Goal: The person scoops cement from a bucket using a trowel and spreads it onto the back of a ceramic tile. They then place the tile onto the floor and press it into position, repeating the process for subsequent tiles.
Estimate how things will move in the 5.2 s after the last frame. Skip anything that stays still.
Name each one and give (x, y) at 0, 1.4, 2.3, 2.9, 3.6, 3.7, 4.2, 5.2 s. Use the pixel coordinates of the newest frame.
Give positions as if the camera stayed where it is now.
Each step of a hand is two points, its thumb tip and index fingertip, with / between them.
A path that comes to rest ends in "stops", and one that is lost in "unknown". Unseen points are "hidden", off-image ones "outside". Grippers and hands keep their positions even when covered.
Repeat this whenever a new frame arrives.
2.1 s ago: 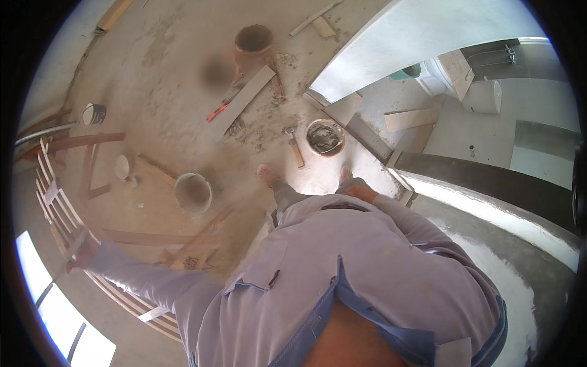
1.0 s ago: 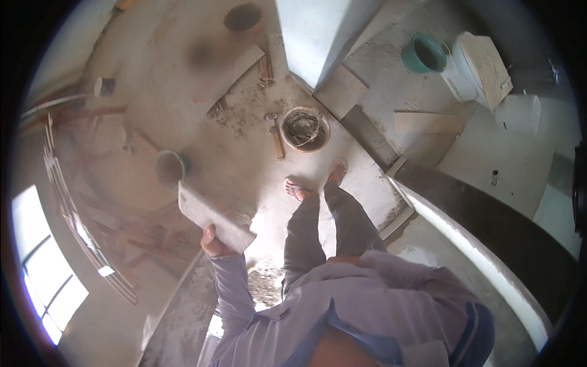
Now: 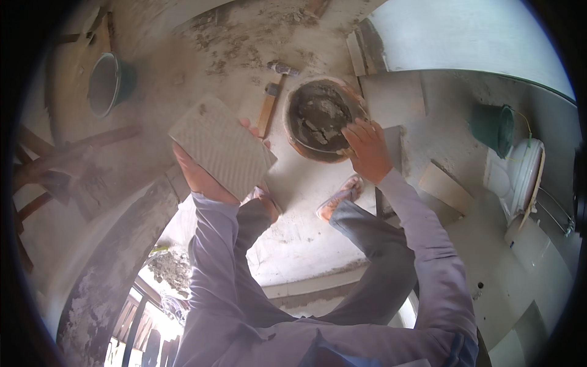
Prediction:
small ceramic tile with ribbed back: (222, 147) (190, 42) (219, 37) (215, 54) (170, 164) (169, 169) (172, 118) (281, 76)
wooden-handled trowel: hidden hidden outside outside outside outside outside (340, 165)
left hand: (174, 143)/(227, 113) (151, 55)/(182, 19) (181, 44)/(214, 20) (176, 57)/(215, 32) (141, 181)/(164, 144) (142, 182)/(164, 144) (139, 123)/(174, 90) (247, 56)/(299, 58)
right hand: (355, 150)/(348, 133) (321, 75)/(320, 64) (337, 143)/(337, 123) outside outside outside outside (388, 177)/(398, 174)

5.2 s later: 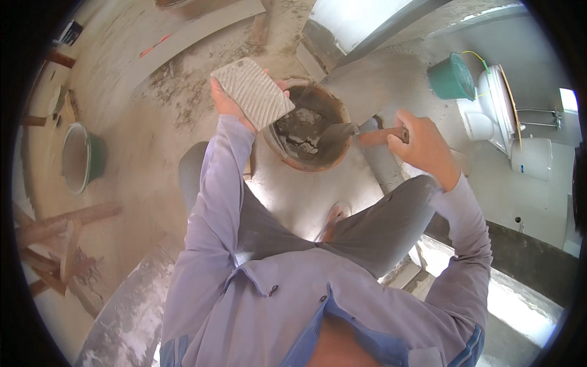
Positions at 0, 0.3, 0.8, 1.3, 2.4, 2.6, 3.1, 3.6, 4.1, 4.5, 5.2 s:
small ceramic tile with ribbed back: (252, 93) (232, 86) (200, 91) (194, 89) (201, 86) (196, 90) (205, 94) (211, 87) (203, 99) (195, 127) (218, 94)
wooden-handled trowel: (349, 135) (345, 135) (335, 124) (316, 135) (311, 137) (323, 133) (342, 135) (331, 141) (338, 146) stops
left hand: (214, 82)/(264, 71) (186, 82)/(244, 53) (156, 106)/(194, 60) (150, 105)/(187, 59) (152, 104)/(192, 58) (148, 106)/(190, 59) (153, 104)/(202, 58) (166, 94)/(203, 57) (168, 99)/(199, 72) (172, 129)/(186, 95) (181, 94)/(215, 66)
right hand: (396, 138)/(403, 131) (370, 146)/(368, 139) (367, 131)/(366, 129) (347, 154)/(348, 153) (333, 153)/(334, 151) (351, 145)/(352, 144) (365, 139)/(380, 143) (348, 159)/(349, 158) (377, 113)/(379, 112) (358, 127)/(366, 131) (358, 108)/(363, 110)

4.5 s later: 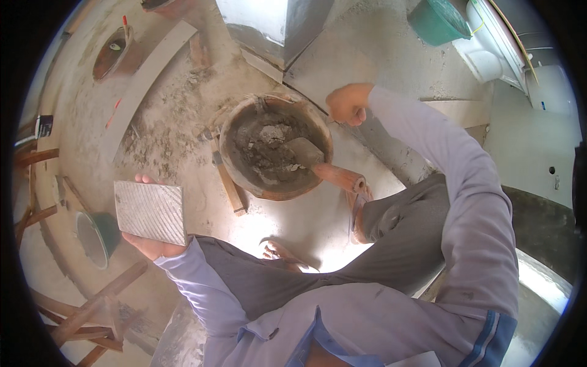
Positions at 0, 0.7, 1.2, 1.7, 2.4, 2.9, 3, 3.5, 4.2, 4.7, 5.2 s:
small ceramic tile with ribbed back: (150, 212) (167, 156) (163, 246) (179, 232) (181, 222) (184, 206) (183, 204) (155, 158) (156, 150) (153, 155) (152, 159)
wooden-handled trowel: (315, 163) (315, 163) (315, 163) (315, 163) (315, 163) (315, 163) (315, 163) (315, 163) (307, 139) (297, 148) (297, 155)
left hand: (127, 232)/(133, 180) (134, 174)/(152, 129) (137, 265)/(141, 220) (142, 253)/(153, 207) (144, 242)/(153, 196) (150, 222)/(161, 177) (149, 220)/(160, 176) (119, 181)/(139, 133) (125, 177)/(139, 127) (122, 185)/(136, 131) (118, 184)/(134, 129)
right hand: (339, 121)/(351, 121) (326, 103)/(334, 103) (289, 88)/(302, 91) (280, 80)/(292, 86) (279, 84)/(285, 89) (278, 86)/(280, 90) (278, 87)/(281, 91) (316, 151)/(338, 139) (351, 163)/(350, 146) (343, 164)/(339, 155) (337, 165)/(334, 157)

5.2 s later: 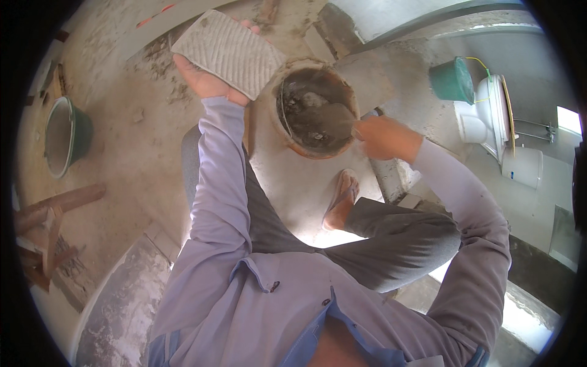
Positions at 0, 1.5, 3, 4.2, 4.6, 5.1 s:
small ceramic tile with ribbed back: (227, 53) (246, 48) (264, 50) (311, 114) (315, 121) (305, 101)
wooden-handled trowel: (340, 123) (352, 114) (329, 142) (357, 143) (352, 149) (358, 151)
left hand: (176, 54)/(226, 19) (195, 45)/(248, 16) (217, 36)/(265, 15) (275, 80)/(308, 81) (277, 88)/(304, 88) (264, 69)/(295, 70)
right hand: (370, 142)/(368, 136) (380, 145)/(376, 138) (351, 165)/(357, 163) (357, 181)/(366, 168) (349, 175)/(357, 168) (355, 179)/(364, 170)

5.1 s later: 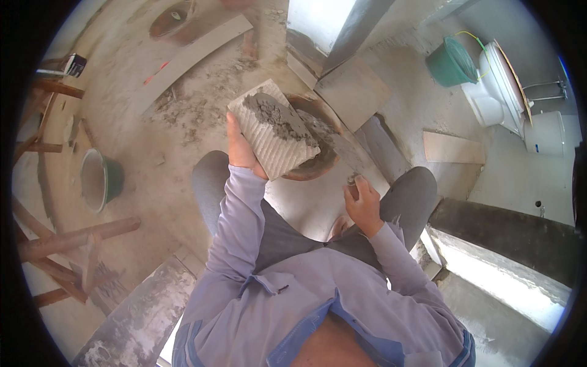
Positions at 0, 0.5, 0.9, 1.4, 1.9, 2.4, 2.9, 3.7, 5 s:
small ceramic tile with ribbed back: (272, 128) (260, 123) (265, 127) (271, 139) (286, 146) (212, 114) (208, 125) stops
wooden-handled trowel: (347, 161) (344, 166) (367, 155) (338, 141) (325, 147) (355, 127) (284, 123) (294, 136) (307, 146)
left hand: (227, 112)/(261, 103) (217, 113)/(260, 92) (223, 113)/(266, 98) (233, 120)/(265, 115) (246, 122)/(276, 118) (173, 114)/(198, 92) (170, 128)/(186, 106) (165, 132)/(181, 110) (166, 132)/(180, 108)
right hand: (347, 189)/(354, 179) (359, 196)/(363, 182) (361, 194)/(369, 179) (335, 175)/(345, 160) (321, 170)/(331, 167) (379, 169)/(382, 156) (313, 132)/(317, 133) (327, 151)/(326, 149) (330, 150)/(340, 154)

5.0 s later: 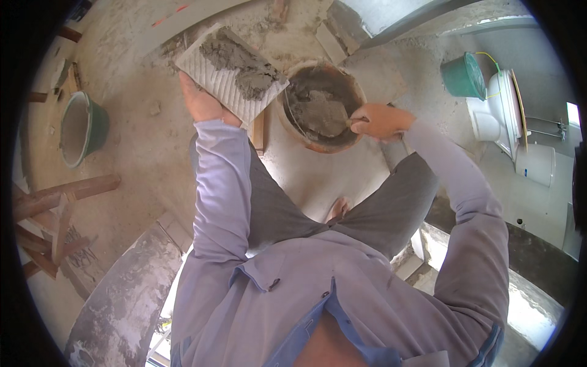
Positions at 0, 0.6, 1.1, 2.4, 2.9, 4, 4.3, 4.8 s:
small ceramic tile with ribbed back: (231, 72) (272, 69) (304, 74) (301, 58) (283, 42) (256, 50) (250, 55) (245, 57)
wooden-handled trowel: (333, 118) (387, 107) (361, 100) (363, 111) (407, 137) (367, 103) (335, 88) (321, 102)
left hand: (184, 69)/(206, 46) (231, 60)/(262, 45) (263, 65)/(301, 48) (253, 54)/(291, 30) (232, 43)/(274, 19) (204, 53)/(242, 27) (199, 59)/(238, 33) (193, 62)/(236, 34)
right hand: (357, 127)/(364, 133) (413, 155)/(405, 145) (367, 156)/(377, 133) (367, 148)/(374, 134) (406, 173)/(412, 157) (399, 130)/(402, 125) (365, 105)/(366, 101) (352, 123)/(354, 122)

